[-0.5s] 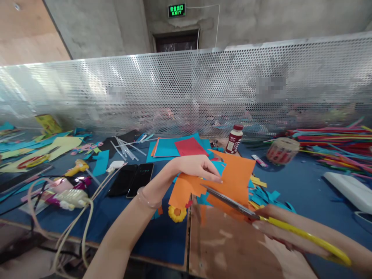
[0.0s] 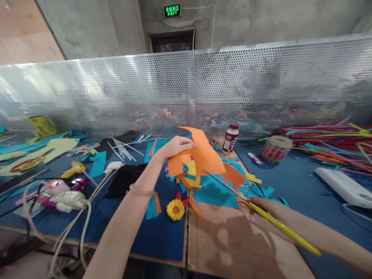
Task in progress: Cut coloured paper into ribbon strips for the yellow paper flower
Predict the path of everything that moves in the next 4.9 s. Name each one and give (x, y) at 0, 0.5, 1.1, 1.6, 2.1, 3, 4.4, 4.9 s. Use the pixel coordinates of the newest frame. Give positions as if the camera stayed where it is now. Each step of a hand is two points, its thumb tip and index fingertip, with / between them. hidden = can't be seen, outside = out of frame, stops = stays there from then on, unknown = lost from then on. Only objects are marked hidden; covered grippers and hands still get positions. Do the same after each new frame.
orange paper sheet: (199, 155) (191, 152) stops
scissors with yellow and red handles: (236, 199) (225, 192) (221, 192) stops
orange paper strip: (196, 209) (196, 209) (188, 211) (188, 193) (142, 193) (161, 210) (170, 197) (169, 197)
left hand: (196, 147)/(196, 150) (180, 142)/(180, 134) (167, 193)/(168, 179) (152, 218)/(158, 207) (144, 214)/(149, 205) (168, 214)/(163, 192) (176, 207)/(176, 204) (175, 206)/(175, 205)

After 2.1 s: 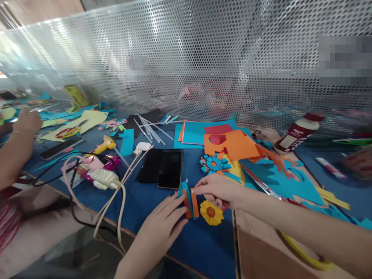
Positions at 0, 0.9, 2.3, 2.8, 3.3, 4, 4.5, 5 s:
orange paper strip: (195, 204) (242, 254) (248, 228) (252, 232) (252, 234) (252, 235) (254, 245) (264, 247)
yellow paper flower: (211, 212) (211, 212) (211, 212) (211, 212) (211, 212) (211, 212) (210, 212) (211, 203)
left hand: (184, 218)/(190, 207) (222, 234)/(212, 198) (233, 226)/(231, 220) (234, 226)/(232, 222) (233, 228)/(234, 225) (217, 219)/(211, 193) (212, 213)/(215, 191) (221, 208)/(212, 185)
right hand: (191, 189)/(196, 192) (269, 267)/(245, 252) (240, 222)/(234, 221) (243, 225)/(238, 221) (241, 227)/(236, 222) (239, 225)/(240, 228) (239, 228)/(240, 229) (245, 224)/(246, 228)

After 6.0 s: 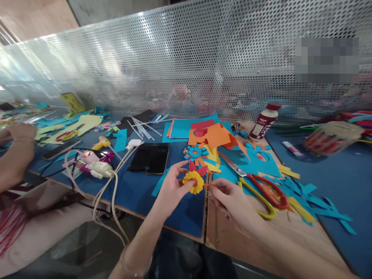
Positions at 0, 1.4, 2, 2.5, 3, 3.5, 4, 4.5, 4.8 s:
orange paper strip: (207, 186) (208, 188) (205, 187) (203, 190) (202, 190) stops
yellow paper flower: (194, 182) (195, 188) (189, 184) (188, 185) stops
left hand: (196, 181)/(189, 163) (202, 189)/(199, 181) (198, 185)/(196, 175) (196, 186)/(193, 178) (196, 187)/(192, 178) (197, 188)/(194, 178) (196, 189)/(192, 180) stops
right hand: (208, 184)/(210, 189) (207, 187)/(208, 191) (205, 190)/(205, 183) (204, 194)/(203, 191) (203, 196)/(202, 190) (203, 195)/(202, 192) (203, 196)/(201, 192) (202, 198)/(201, 192) (200, 197)/(200, 190)

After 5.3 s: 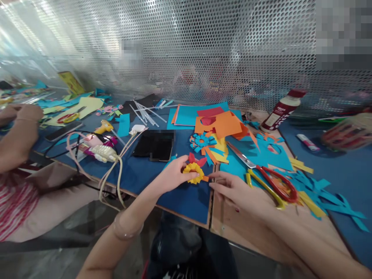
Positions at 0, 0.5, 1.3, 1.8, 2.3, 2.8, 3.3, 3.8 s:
right hand: (210, 183)/(206, 178) (207, 184)/(206, 179) (207, 181)/(206, 182) (208, 181)/(211, 187) (206, 184)/(207, 181) stops

